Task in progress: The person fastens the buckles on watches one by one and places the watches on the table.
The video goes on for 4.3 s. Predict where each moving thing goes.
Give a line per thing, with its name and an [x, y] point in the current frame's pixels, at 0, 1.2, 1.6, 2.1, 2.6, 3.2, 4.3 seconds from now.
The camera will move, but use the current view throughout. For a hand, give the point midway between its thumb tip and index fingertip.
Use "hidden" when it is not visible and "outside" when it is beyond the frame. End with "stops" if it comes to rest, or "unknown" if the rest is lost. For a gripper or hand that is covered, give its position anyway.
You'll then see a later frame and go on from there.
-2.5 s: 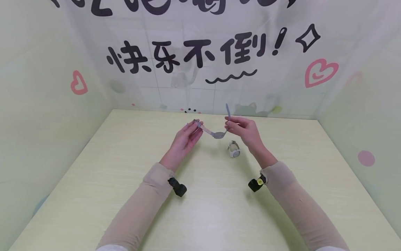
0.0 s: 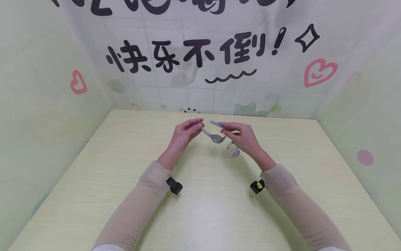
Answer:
left hand: [196, 122] [201, 126] [202, 127] [203, 128] [204, 128] [205, 128] [209, 124]

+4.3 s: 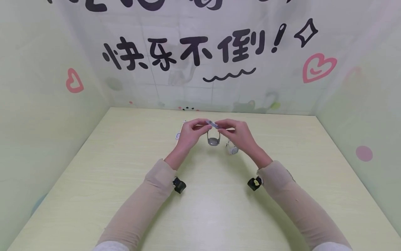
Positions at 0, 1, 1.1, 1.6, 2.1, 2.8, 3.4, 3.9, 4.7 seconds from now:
gray-blue strap watch: [213, 140] [206, 143] [206, 143] [206, 143] [205, 142] [208, 138] [206, 142] stops
left hand: [205, 124] [207, 129] [207, 129] [208, 131] [206, 133] [209, 133] [207, 131] stops

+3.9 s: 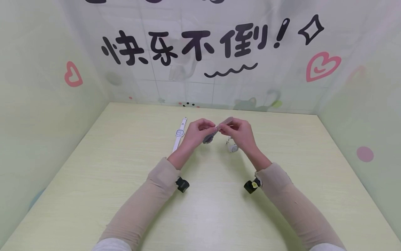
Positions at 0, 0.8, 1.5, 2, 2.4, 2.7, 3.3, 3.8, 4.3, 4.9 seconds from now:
gray-blue strap watch: [209, 138] [208, 138] [210, 135] [213, 136] [218, 139] [215, 138] [211, 138] [212, 138] [210, 137] [209, 137]
right hand: [214, 126] [212, 129] [213, 126] [212, 128] [214, 126] [215, 126] [214, 116] [215, 119] [216, 122] [216, 124]

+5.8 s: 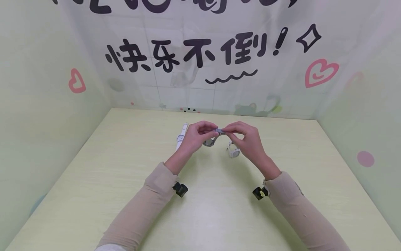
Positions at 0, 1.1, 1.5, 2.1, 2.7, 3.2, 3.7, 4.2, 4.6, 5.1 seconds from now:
left hand: [212, 130] [213, 133] [214, 134] [215, 135] [213, 134] [211, 136] [210, 138] [205, 137] stops
right hand: [219, 132] [217, 134] [217, 135] [214, 135] [214, 133] [212, 136] stops

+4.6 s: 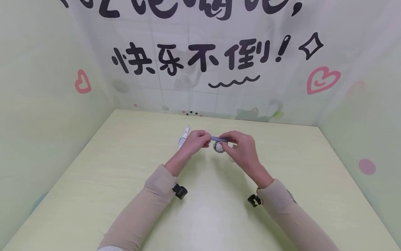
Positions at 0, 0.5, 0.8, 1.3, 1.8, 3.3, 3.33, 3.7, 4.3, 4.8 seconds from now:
gray-blue strap watch: [219, 146] [217, 146] [217, 143] [216, 142] [214, 142] [216, 139] [216, 139] [217, 142] [222, 153] [221, 154]
left hand: [205, 139] [205, 139] [206, 135] [205, 141] [205, 136] [205, 135] [205, 135] [207, 139] [214, 151] [208, 149]
right hand: [215, 140] [214, 140] [215, 136] [216, 134] [214, 137] [213, 136] [213, 136] [213, 139] [218, 150] [218, 148]

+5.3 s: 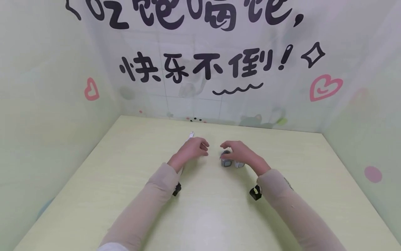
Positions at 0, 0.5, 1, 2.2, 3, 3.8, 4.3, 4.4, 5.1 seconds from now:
white strap watch: [191, 136] [191, 136] [187, 148] [193, 146] [202, 148] [216, 145] [222, 143] [222, 143] [226, 148]
left hand: [203, 150] [187, 147] [182, 153] [181, 154] [190, 144] [200, 147] [206, 157] stops
right hand: [216, 152] [209, 152] [201, 154] [198, 157] [192, 149] [204, 140] [213, 133] [214, 133] [228, 129]

